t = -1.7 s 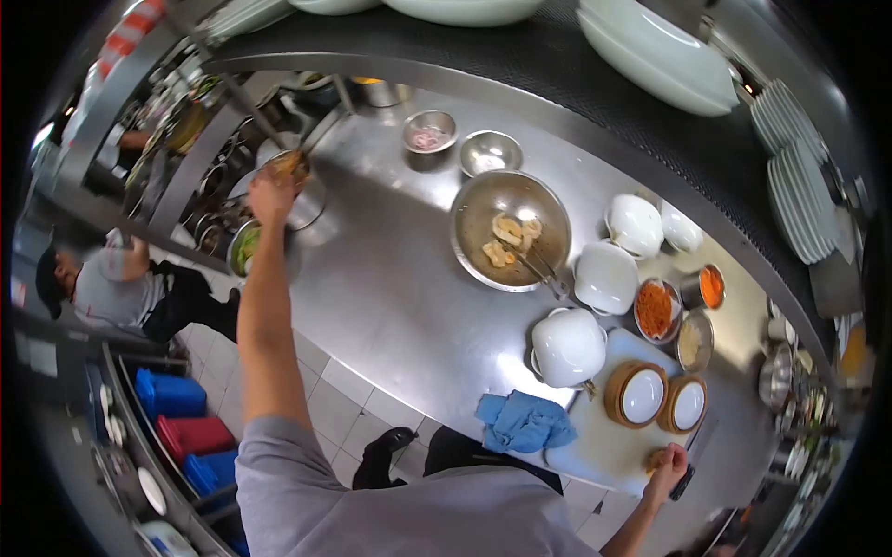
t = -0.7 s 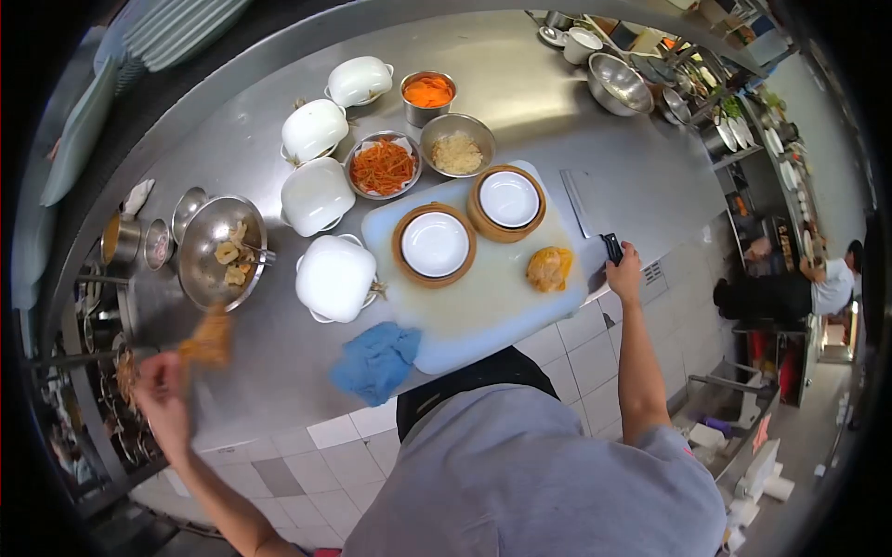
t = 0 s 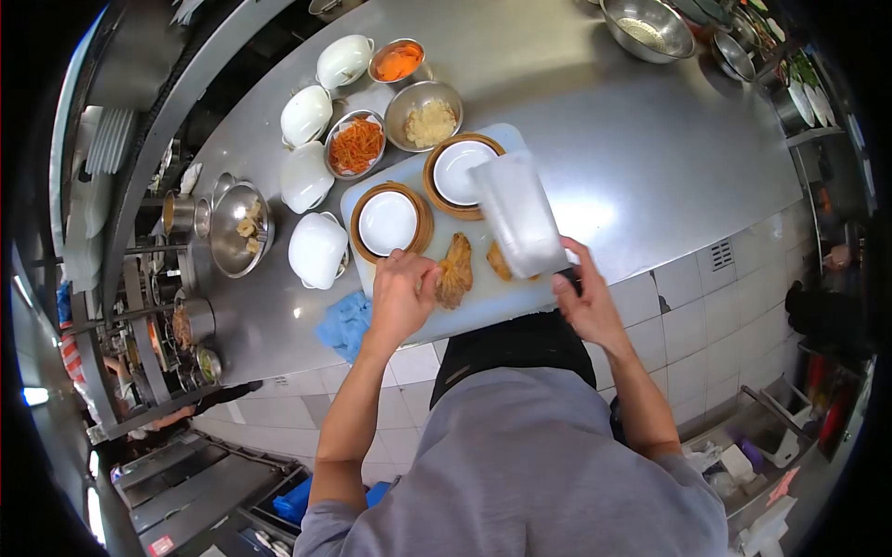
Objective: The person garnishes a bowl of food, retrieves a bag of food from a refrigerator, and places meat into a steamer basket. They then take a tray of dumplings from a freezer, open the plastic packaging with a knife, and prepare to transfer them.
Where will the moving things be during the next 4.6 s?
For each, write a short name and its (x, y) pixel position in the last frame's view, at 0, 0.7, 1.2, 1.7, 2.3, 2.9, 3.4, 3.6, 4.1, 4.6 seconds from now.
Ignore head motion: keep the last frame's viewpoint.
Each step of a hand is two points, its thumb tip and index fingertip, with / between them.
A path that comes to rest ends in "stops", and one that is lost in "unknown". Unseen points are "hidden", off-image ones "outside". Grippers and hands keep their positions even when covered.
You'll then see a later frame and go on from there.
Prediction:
small plastic bag of brown marinated meat: (454, 270) (417, 264) (434, 259) (427, 267) (365, 234) (376, 220) (369, 225) (373, 226) (349, 225) (396, 176)
cleaver with black handle: (523, 223) (480, 276) (599, 192) stops
left hand: (435, 268)/(433, 268) (406, 249)/(405, 247) (381, 285)/(390, 290) (393, 276)/(399, 275) (336, 265)/(333, 250) (349, 226)/(349, 220) (336, 225)/(337, 217) (347, 224)/(349, 219) (309, 199)/(310, 200) (363, 252)/(334, 223)
right hand: (557, 273)/(560, 242) (525, 308)/(513, 270) (611, 224)/(618, 200) (436, 246)/(450, 220) (405, 230)/(400, 213) (411, 216)/(410, 210) (410, 220)/(412, 220) (407, 225)/(404, 221) (385, 207)/(382, 191) (405, 188)/(405, 181)

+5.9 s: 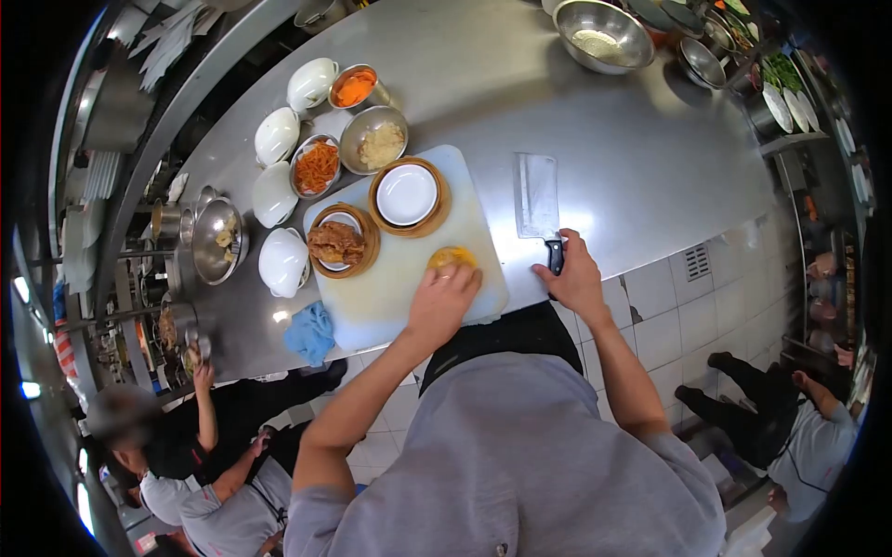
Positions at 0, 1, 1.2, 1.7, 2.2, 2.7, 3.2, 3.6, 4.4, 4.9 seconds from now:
small plastic bag of yellow marinated meat: (452, 262) (432, 250) (429, 253) (423, 257) (415, 250) (414, 252) (389, 213) (396, 203) (386, 212) (377, 212)
cleaver with black handle: (538, 206) (481, 225) (459, 215) (443, 223) (481, 249) (534, 212) stops
left hand: (462, 295)/(469, 283) (415, 248)/(415, 237) (414, 249)/(419, 240) (412, 254)/(423, 240) (389, 244)/(393, 232) (400, 261)/(391, 242) (382, 219)/(365, 199) (393, 207)/(389, 198) (391, 194)/(391, 192) (391, 191)/(391, 193)
right hand: (543, 261)/(565, 230) (494, 281)/(502, 254) (478, 271)/(491, 230) (471, 266)/(474, 222) (511, 300)/(515, 258) (479, 258)/(478, 225) (418, 204)/(422, 202) (420, 206)/(426, 200) (406, 205)/(401, 203) (387, 182)/(388, 179)

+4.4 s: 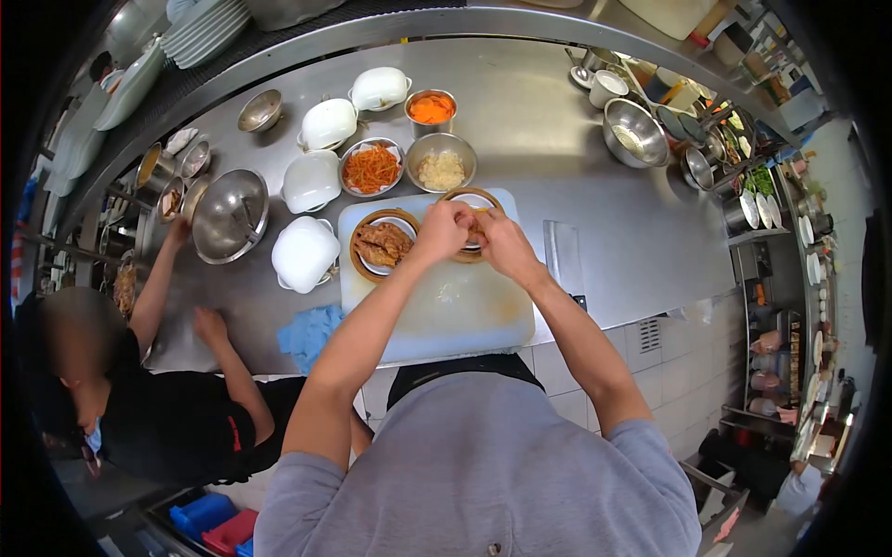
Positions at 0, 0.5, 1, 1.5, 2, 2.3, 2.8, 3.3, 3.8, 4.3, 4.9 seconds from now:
small plastic bag of yellow marinated meat: (475, 227) (472, 224) (471, 225) (473, 197) (507, 183) (597, 207) (769, 257) hidden hidden hidden hidden
left hand: (469, 215)/(467, 213) (471, 212)/(468, 214) (468, 208)/(463, 209) (451, 172)/(451, 165) (446, 225)/(443, 216) (430, 233)/(427, 222) (426, 247)/(418, 237) (454, 235)/(444, 227) (466, 226)/(452, 225) (468, 235)/(453, 227) (455, 211)/(455, 204)
right hand: (485, 228)/(480, 224) (479, 201)/(479, 200) (487, 211)/(482, 202) (489, 179)/(490, 174) (531, 180)/(527, 172) (620, 217)/(619, 206) (778, 267)/(775, 267) (561, 231)/(561, 224) (484, 216)/(485, 208) stops

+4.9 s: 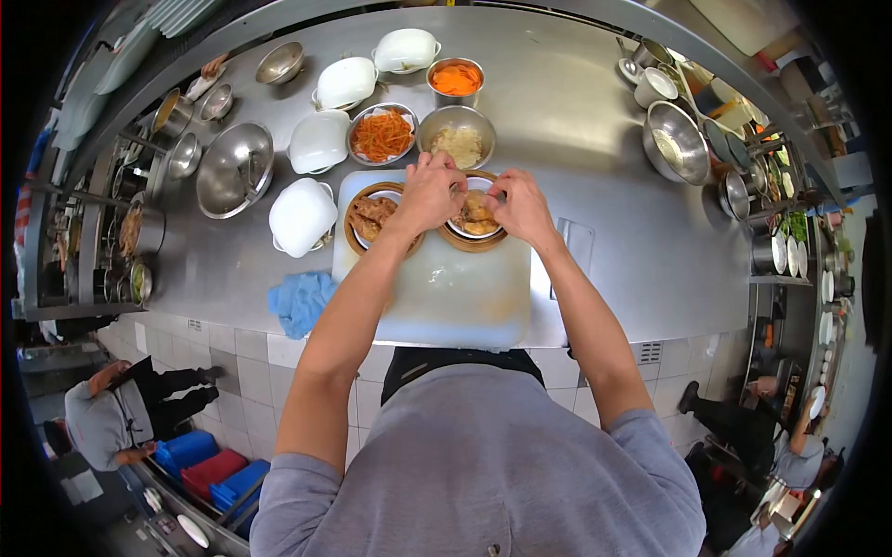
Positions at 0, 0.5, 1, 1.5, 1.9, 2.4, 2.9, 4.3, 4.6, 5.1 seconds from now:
crumpled blue cloth: (301, 302) (301, 302) (300, 305) (297, 280) stops
left hand: (460, 195)/(461, 188) (387, 207)/(386, 183) (298, 316)/(290, 308) (277, 285)/(274, 286) (276, 278)/(270, 278) stops
right hand: (489, 198)/(496, 194) (499, 191)/(507, 180) (312, 285)/(311, 279) (318, 226)/(311, 220) (450, 149)/(451, 139) (459, 138)/(456, 136) (387, 171)/(386, 168) (474, 178)/(473, 174) (463, 142)/(462, 136) (394, 136)/(395, 129)

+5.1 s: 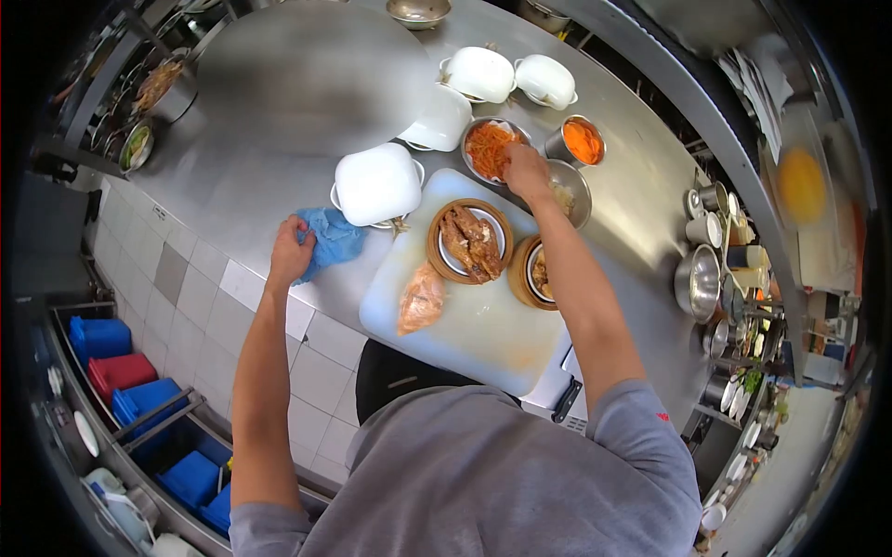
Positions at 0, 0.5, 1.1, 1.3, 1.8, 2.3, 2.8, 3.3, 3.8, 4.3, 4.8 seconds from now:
bamboo steamer basket with white dish: (470, 241) (470, 241) (470, 241) (470, 241) (470, 241) (470, 241) (470, 241) (470, 241) (470, 241) (468, 240) (503, 266)
bamboo steamer basket with white dish: (541, 272) (541, 272) (541, 272) (541, 272) (541, 272) (541, 272) (541, 272) (541, 272) (541, 272) (546, 269) (558, 279)
crumpled blue cloth: (329, 238) (331, 239) (330, 239) (329, 239) (328, 239) (326, 238) (318, 240) (319, 301) (287, 275) (297, 255) (297, 255)
left hand: (310, 229)/(303, 224) (311, 230)/(303, 224) (311, 228)/(303, 224) (311, 229)/(303, 224) (311, 230)/(304, 225) (313, 230)/(306, 225) (308, 233)/(302, 224) (333, 344)/(322, 339) (282, 286)/(271, 285) (435, 241)/(421, 232) (476, 277)/(456, 271)
right hand: (508, 160)/(511, 153) (520, 158)/(520, 154) (495, 224)/(497, 220) (508, 152)/(513, 152) (517, 149)/(518, 146) (594, 221)/(590, 218) (587, 293)/(586, 286) (325, 312)/(312, 303) (390, 361)/(375, 350) (586, 282)/(584, 272) (586, 295)/(588, 291)

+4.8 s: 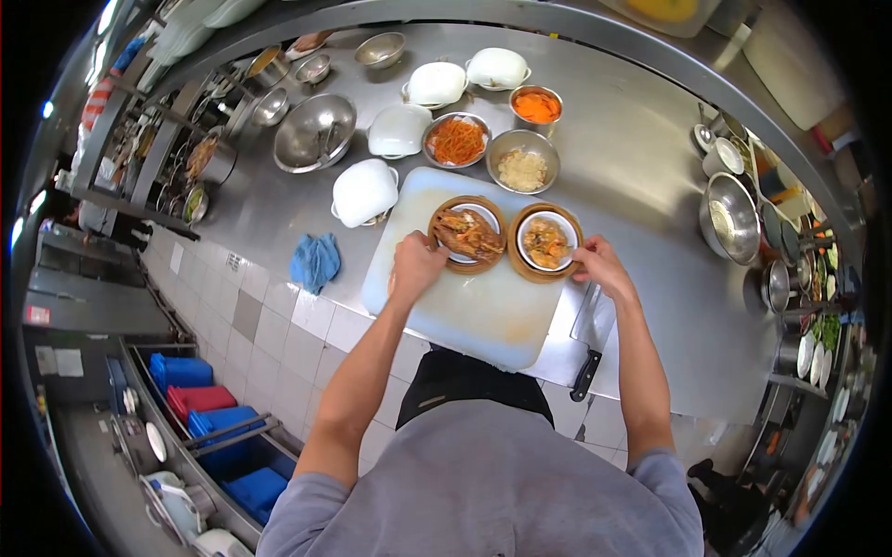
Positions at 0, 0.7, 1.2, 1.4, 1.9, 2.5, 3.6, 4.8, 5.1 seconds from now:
bamboo steamer basket with white dish: (467, 233) (474, 295) (457, 327) (485, 345) (714, 437) (807, 419) (854, 314) hidden hidden
bamboo steamer basket with white dish: (545, 241) (573, 309) (611, 459) (626, 494) (677, 527) (741, 494) (853, 365) hidden hidden
left hand: (442, 247)/(428, 246) (452, 320)/(435, 313) (436, 344)/(441, 336) (461, 359)/(463, 349) (705, 452)/(699, 439) (810, 421)/(807, 414) (858, 319)/(851, 316) (686, 508)/(682, 505) (636, 538)/(633, 536)
right hand: (571, 248)/(579, 246) (595, 340)/(597, 326) (617, 491)/(625, 476) (626, 522)/(633, 510) (673, 549)/(677, 541) (743, 511)/(742, 507) (854, 377)/(852, 377) (859, 281)/(861, 266) (853, 272)/(850, 272)

